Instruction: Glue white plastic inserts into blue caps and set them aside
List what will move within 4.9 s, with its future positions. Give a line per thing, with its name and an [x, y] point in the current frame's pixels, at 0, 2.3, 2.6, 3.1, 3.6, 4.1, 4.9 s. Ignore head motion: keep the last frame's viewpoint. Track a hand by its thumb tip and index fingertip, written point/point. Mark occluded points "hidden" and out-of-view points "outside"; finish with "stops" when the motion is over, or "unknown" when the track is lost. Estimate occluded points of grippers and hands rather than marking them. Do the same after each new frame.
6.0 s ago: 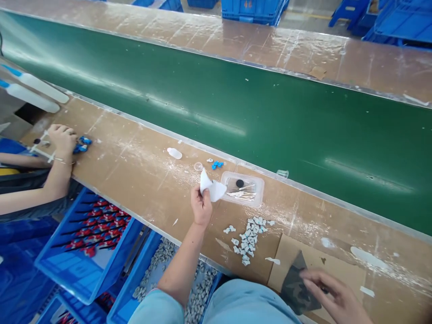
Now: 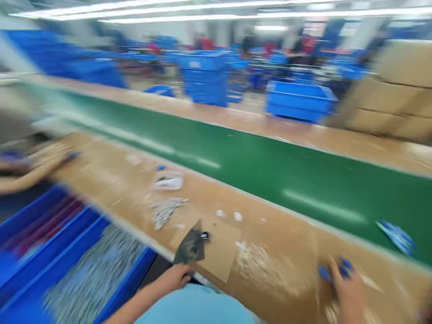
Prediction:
blue plastic cap: hidden [168, 264] [149, 232] [153, 203] [165, 202] [165, 206] [164, 209]
small white applicator stick: hidden hidden hidden [170, 217] [179, 214] [174, 211] [172, 214]
left hand: [187, 281]/[196, 280] [166, 266]/[171, 258] [142, 231]/[156, 229] [150, 202]/[158, 201] [162, 202]/[169, 201] [162, 206]/[170, 203] [159, 207]/[165, 205]

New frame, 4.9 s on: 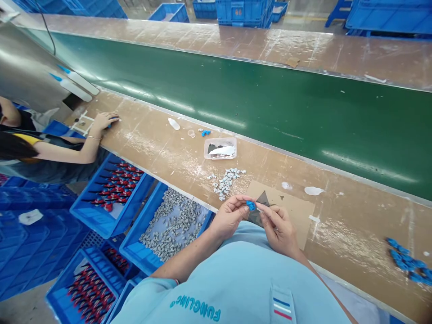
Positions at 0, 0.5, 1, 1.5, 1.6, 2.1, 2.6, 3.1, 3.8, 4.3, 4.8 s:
blue plastic cap: [251, 206] [250, 206] [249, 206] [252, 209] [253, 208] [253, 210] [256, 214] [255, 216] [255, 222] stops
small white applicator stick: [262, 210] [265, 212] [261, 213] [260, 213] [261, 214] [267, 212] [262, 215] [260, 217] [261, 223] stops
left hand: [251, 208]/[250, 200] [251, 208]/[247, 205] [252, 210]/[250, 203] [255, 213]/[250, 205] [255, 213]/[250, 205] [257, 215]/[251, 207] [259, 218]/[254, 210] [260, 221]/[253, 214] [258, 226]/[254, 219] [259, 226]/[255, 219] [263, 226]/[256, 218]
right hand: [263, 215]/[255, 205] [265, 215]/[257, 205] [263, 218]/[257, 203] [262, 218]/[255, 204] [262, 218]/[255, 205] [269, 216]/[260, 221] [265, 218]/[263, 230] [261, 219]/[260, 232] [259, 223]/[256, 238] [261, 224]/[260, 239] [262, 223]/[267, 240]

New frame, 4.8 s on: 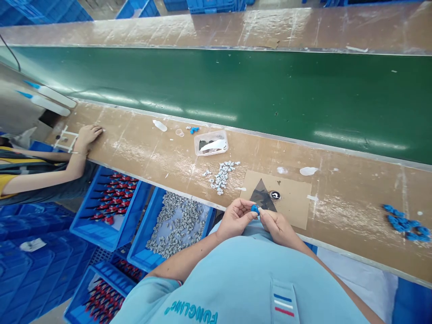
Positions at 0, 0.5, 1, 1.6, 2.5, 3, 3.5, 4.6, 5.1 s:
right hand: [259, 210]/[267, 225] [265, 210]/[260, 218] [263, 210]/[261, 220] [266, 207]/[267, 217] [261, 208]/[264, 222] [267, 208]/[264, 215] [261, 209]/[261, 220] [263, 207]/[266, 221] [260, 207]/[260, 216]

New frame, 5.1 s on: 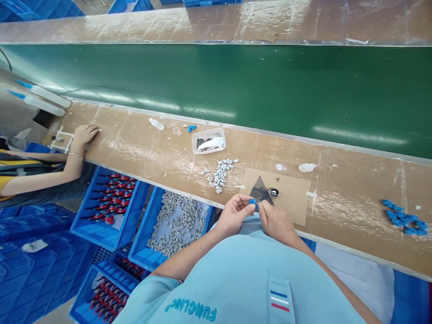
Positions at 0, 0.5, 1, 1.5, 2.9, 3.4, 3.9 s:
small white applicator stick: [265, 205] [268, 206] [272, 207] [269, 210] [274, 211] [273, 208] [266, 204]
left hand: [257, 205]/[252, 201] [257, 206]/[251, 201] [258, 205]/[250, 199] [259, 211]/[254, 202] [258, 206]/[253, 204] [260, 208]/[256, 203] [261, 206]/[257, 193]
right hand: [258, 205]/[258, 213] [254, 207]/[253, 215] [260, 205]/[259, 206] [264, 207]/[256, 206] [260, 208]/[257, 205] [263, 208]/[259, 203] [259, 202]/[260, 197]

